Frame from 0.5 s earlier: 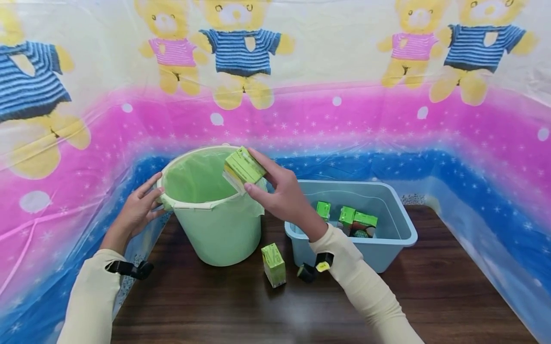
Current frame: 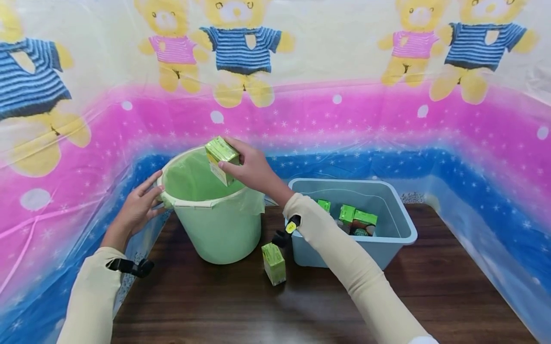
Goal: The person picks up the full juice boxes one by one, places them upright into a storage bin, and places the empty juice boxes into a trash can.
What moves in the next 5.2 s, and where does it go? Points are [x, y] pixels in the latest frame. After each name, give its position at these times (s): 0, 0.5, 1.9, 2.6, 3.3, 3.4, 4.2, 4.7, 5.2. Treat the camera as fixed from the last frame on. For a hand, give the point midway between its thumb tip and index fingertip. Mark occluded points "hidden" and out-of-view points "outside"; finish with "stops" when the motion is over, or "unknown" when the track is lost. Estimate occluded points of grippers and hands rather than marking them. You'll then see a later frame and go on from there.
right hand: [219, 151] [212, 147] [241, 125] [303, 163] [277, 255] [276, 257] [261, 244] [261, 245] [258, 241]

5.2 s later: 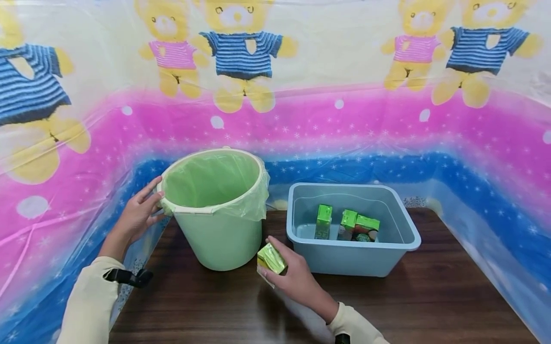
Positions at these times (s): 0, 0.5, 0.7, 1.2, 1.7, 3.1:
green and yellow juice box: [270, 263] [278, 234] [277, 205] [235, 156] [214, 157] hidden
right hand: [260, 248] [269, 220] [268, 193] [229, 144] [206, 140] [238, 135]

